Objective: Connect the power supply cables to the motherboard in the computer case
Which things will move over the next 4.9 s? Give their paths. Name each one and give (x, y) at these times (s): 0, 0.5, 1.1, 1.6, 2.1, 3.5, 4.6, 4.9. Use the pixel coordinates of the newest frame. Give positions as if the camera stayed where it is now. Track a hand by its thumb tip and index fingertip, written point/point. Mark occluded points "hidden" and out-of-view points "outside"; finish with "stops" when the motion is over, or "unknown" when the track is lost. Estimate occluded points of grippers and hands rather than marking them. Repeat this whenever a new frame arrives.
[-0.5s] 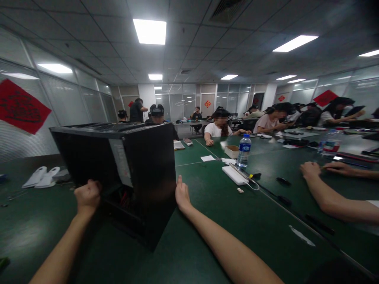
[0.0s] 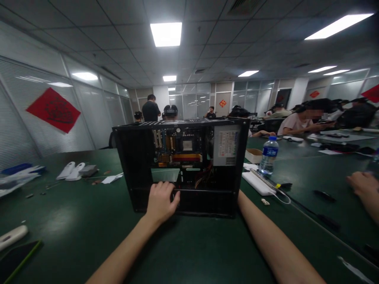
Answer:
multicolored power supply cable bundle: (204, 175) (204, 175) (184, 179) (183, 174) (195, 168) (212, 232) (172, 165) (186, 154)
left hand: (179, 192)/(175, 192) (182, 195)/(178, 195) (183, 180)/(178, 189) (182, 179)/(177, 187) (190, 183)/(196, 167) (198, 232)/(193, 239) (141, 168)/(150, 161) (158, 182)/(161, 179)

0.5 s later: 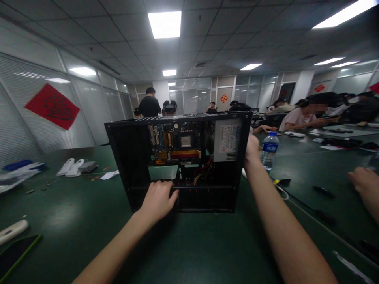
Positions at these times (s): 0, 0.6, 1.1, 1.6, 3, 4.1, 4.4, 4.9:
multicolored power supply cable bundle: (203, 173) (181, 175) (180, 170) (189, 164) (207, 228) (168, 161) (183, 151) (177, 155)
left hand: (178, 191)/(174, 191) (179, 177)/(174, 185) (178, 175)/(174, 183) (184, 179)/(191, 163) (190, 229)/(186, 234) (137, 164)/(146, 157) (155, 179)/(158, 176) (175, 164)/(178, 164)
right hand: (251, 125)/(238, 134) (185, 186)/(185, 186) (182, 165)/(181, 168) (189, 153)/(185, 149) (190, 181)/(192, 185) (186, 147)/(186, 140) (190, 144)/(187, 137) (179, 151)/(176, 148)

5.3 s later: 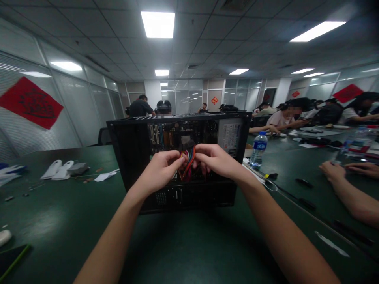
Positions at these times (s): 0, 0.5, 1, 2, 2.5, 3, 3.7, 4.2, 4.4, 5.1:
multicolored power supply cable bundle: (187, 162) (184, 168) (185, 172) (186, 171) (186, 172) (187, 171) (184, 170) (183, 170) (183, 170) (189, 168)
left hand: (187, 158)/(188, 166) (183, 162)/(181, 171) (182, 167)/(181, 178) (181, 166)/(182, 173) (181, 165)/(181, 170) (183, 165)/(181, 167) (182, 164)/(181, 170) stops
right hand: (192, 156)/(187, 158) (185, 157)/(187, 162) (187, 163)/(188, 167) (191, 168)/(188, 163) (190, 171)/(187, 169) (190, 168)/(186, 167) (183, 167)/(184, 163) (186, 165)/(185, 161) (185, 164)/(185, 160) (199, 170)/(205, 176)

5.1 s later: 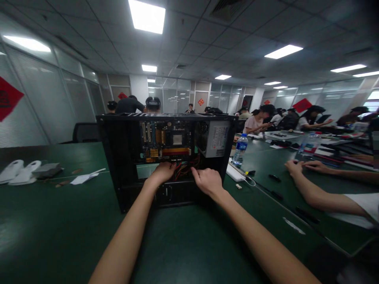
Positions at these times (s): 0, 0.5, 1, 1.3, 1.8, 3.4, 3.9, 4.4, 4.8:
multicolored power supply cable bundle: (181, 168) (180, 166) (171, 164) (173, 165) (173, 165) (174, 169) (179, 164) (187, 155) (176, 163)
left hand: (176, 164)/(175, 171) (176, 162)/(174, 168) (170, 164)/(173, 163) (171, 164)/(175, 164) (173, 163)/(176, 163) (170, 163)/(173, 164) (174, 153)/(176, 158) (169, 164)/(172, 162) (170, 157)/(171, 148)
right hand: (191, 169)/(196, 175) (191, 168)/(196, 175) (171, 160)/(171, 162) (173, 160)/(173, 163) (174, 159)/(174, 163) (173, 178)/(174, 180) (173, 155)/(175, 160) (183, 138)/(183, 143) (173, 148)/(172, 153)

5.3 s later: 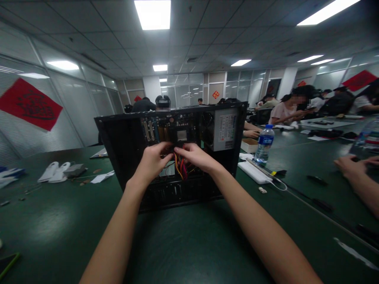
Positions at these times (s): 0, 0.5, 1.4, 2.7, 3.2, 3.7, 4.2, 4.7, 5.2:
multicolored power supply cable bundle: (181, 164) (184, 159) (183, 166) (183, 167) (182, 165) (183, 166) (184, 166) (188, 166) (189, 166)
left hand: (173, 155)/(174, 146) (181, 153)/(183, 158) (181, 164)/(181, 172) (179, 162)/(179, 168) stops
right hand: (173, 149)/(174, 154) (179, 142)/(182, 148) (184, 155)/(188, 164) (187, 156)/(185, 159) (184, 158)/(183, 159) (185, 158)/(184, 158) (185, 157)/(185, 157) (248, 180)/(246, 180) (260, 188)/(262, 190)

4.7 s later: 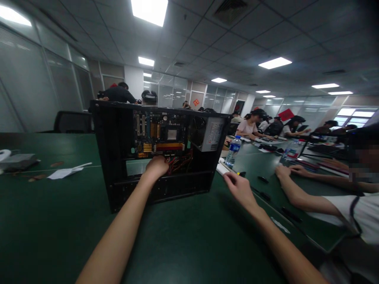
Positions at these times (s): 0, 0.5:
right hand: (225, 177)/(222, 178) (229, 185)/(231, 187)

